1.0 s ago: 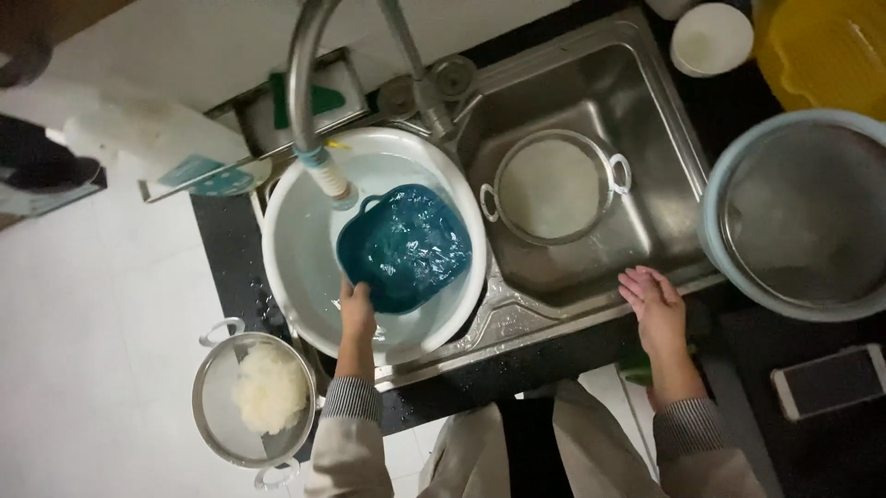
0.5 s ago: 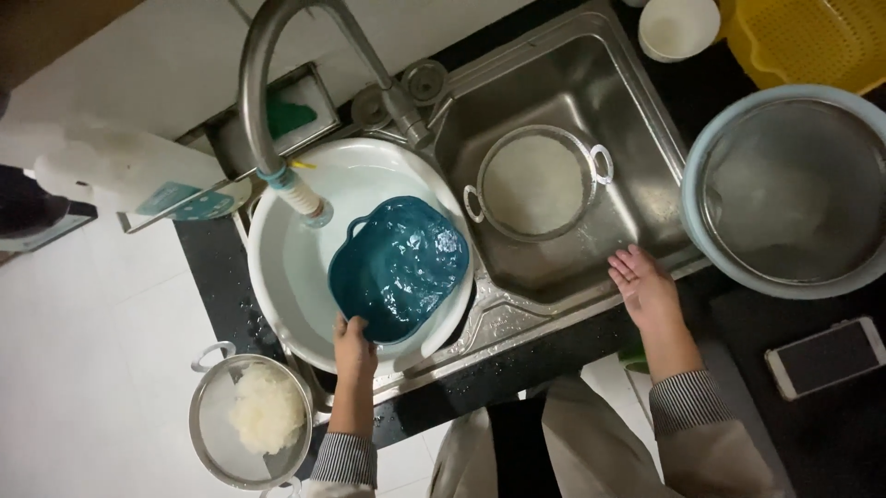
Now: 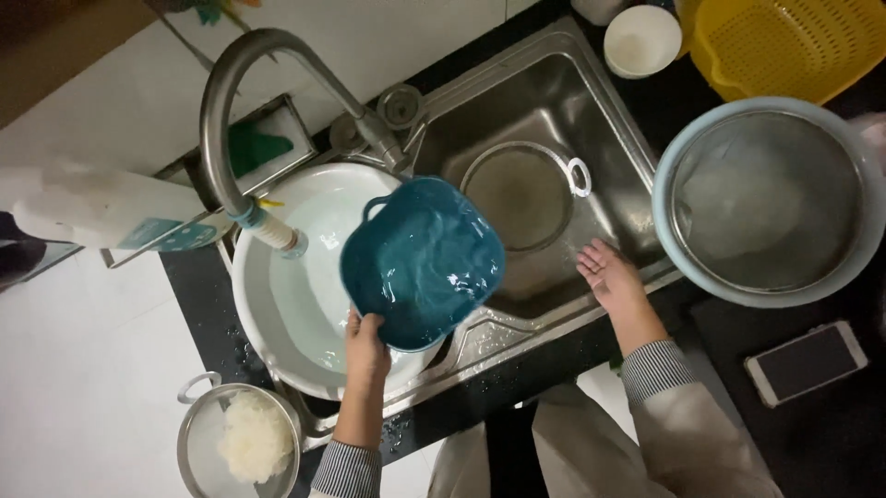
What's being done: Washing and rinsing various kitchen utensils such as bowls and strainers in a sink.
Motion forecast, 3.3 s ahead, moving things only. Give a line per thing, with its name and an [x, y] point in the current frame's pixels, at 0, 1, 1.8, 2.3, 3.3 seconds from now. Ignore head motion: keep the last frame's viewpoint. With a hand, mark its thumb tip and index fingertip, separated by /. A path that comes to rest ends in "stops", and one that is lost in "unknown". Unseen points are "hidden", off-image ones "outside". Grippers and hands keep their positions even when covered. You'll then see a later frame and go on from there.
teal plastic bowl: [422, 263] [557, 249] [565, 258] [309, 337] [344, 300]
left hand: [382, 317]/[368, 290] [519, 260]/[513, 213] [540, 324]/[513, 268] [309, 378]/[244, 361] [332, 331]/[283, 309]
right hand: [598, 244]/[594, 241] [589, 268]/[598, 242] [630, 228]/[592, 230] [625, 228]/[590, 228] [577, 243]/[581, 236]

